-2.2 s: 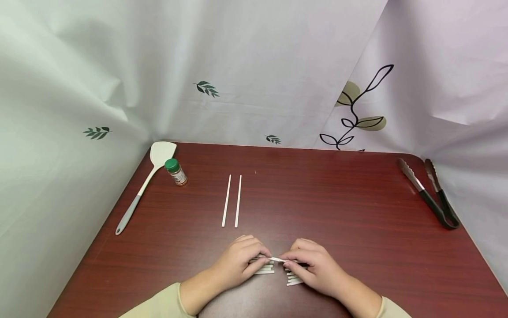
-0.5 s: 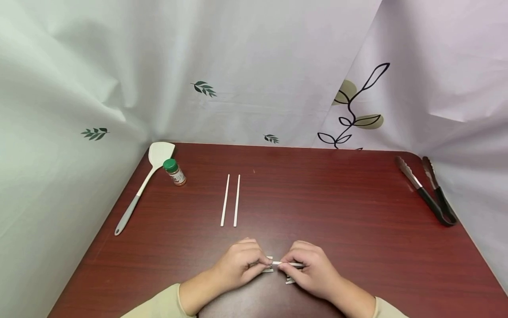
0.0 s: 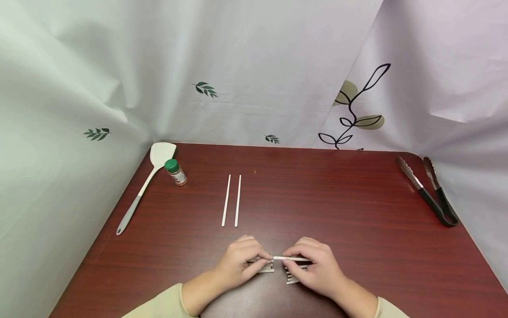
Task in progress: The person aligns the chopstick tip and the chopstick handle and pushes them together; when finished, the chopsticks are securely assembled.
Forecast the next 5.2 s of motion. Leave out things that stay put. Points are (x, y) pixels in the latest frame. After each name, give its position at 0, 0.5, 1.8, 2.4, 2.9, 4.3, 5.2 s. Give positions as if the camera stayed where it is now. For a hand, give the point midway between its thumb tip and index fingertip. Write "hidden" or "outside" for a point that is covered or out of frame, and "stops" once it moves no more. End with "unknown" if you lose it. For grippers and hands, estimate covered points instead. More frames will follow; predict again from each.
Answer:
white chopstick handle: (260, 258) (272, 246) (271, 247) (263, 240) (255, 227) (249, 213) (248, 212)
white chopstick tip: (297, 259) (306, 232) (283, 215) (268, 206) (259, 199) (250, 190) (249, 189)
left hand: (269, 264) (266, 253) (268, 268) (263, 254) (254, 244) (247, 229) (246, 228)
right hand: (280, 263) (302, 231) (280, 213) (264, 204) (254, 198) (245, 187) (243, 185)

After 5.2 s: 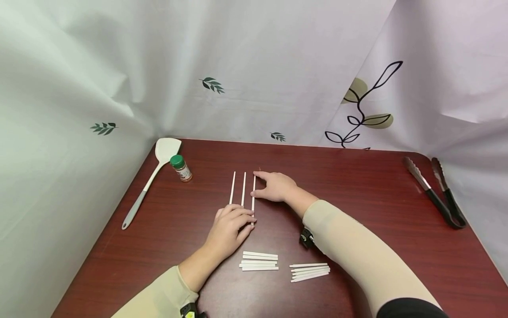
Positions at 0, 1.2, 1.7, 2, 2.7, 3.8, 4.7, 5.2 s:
left hand: (251, 226) (257, 231) (261, 243) (262, 247) (267, 258) stops
right hand: (248, 183) (264, 184) (277, 200) (283, 209) (296, 226) (296, 269) (294, 276) (295, 277)

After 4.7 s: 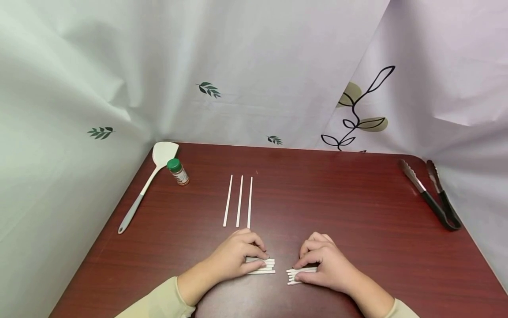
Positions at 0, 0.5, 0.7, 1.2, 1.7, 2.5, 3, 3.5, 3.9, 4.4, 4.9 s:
white chopstick tip: (306, 269) (305, 269) (306, 269) (306, 263) (306, 257) (302, 263) (304, 261) (304, 262) stops
right hand: (291, 279) (291, 279) (291, 278) (292, 270) (288, 259) (286, 265) (287, 266) (287, 269) stops

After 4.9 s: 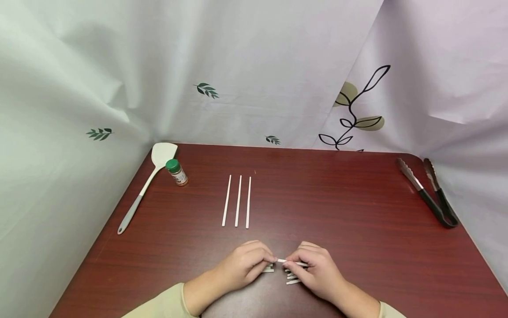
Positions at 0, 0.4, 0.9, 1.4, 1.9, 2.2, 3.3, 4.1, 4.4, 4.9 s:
white chopstick handle: (266, 258) (265, 258) (268, 253) (281, 256) (281, 260) (281, 256) (267, 237) (260, 224) (259, 217) (258, 216)
white chopstick tip: (301, 264) (301, 263) (305, 247) (308, 230) (302, 227) (294, 222) (270, 205) (261, 196) (261, 191) (261, 191)
left hand: (271, 266) (272, 266) (270, 256) (274, 273) (277, 278) (276, 276) (264, 245) (259, 237) (257, 232) (257, 230)
right hand: (281, 270) (281, 268) (295, 251) (307, 224) (302, 220) (293, 214) (264, 205) (256, 197) (256, 191) (255, 190)

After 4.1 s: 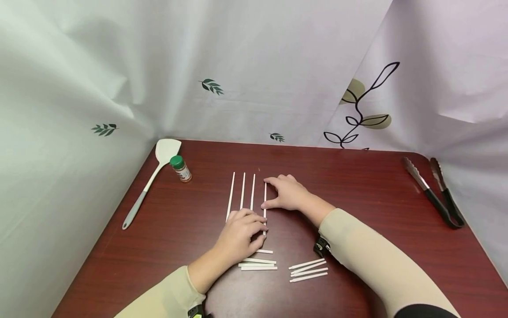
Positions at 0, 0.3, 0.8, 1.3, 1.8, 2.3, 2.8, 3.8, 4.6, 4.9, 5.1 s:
white chopstick handle: (260, 251) (260, 251) (260, 251) (260, 251) (260, 251) (260, 251) (260, 251) (260, 251) (262, 258) stops
left hand: (263, 235) (261, 230) (261, 228) (261, 225) (263, 228) (264, 234) (266, 246) (270, 261) (269, 265) stops
right hand: (260, 194) (260, 189) (259, 187) (261, 184) (278, 200) (290, 216) (287, 240) (294, 275) stops

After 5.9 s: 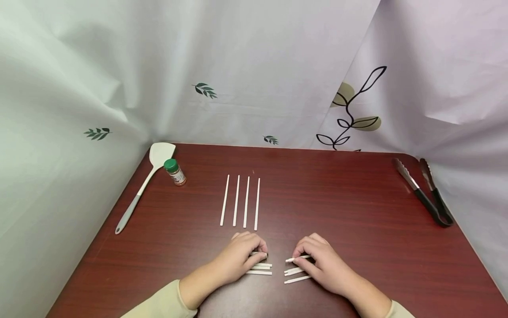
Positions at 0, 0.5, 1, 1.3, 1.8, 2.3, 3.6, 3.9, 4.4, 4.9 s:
white chopstick handle: (253, 254) (253, 249) (258, 253) (259, 257) (262, 260) (264, 260) stops
left hand: (263, 259) (262, 255) (268, 257) (270, 262) (272, 264) (273, 265) (274, 267) stops

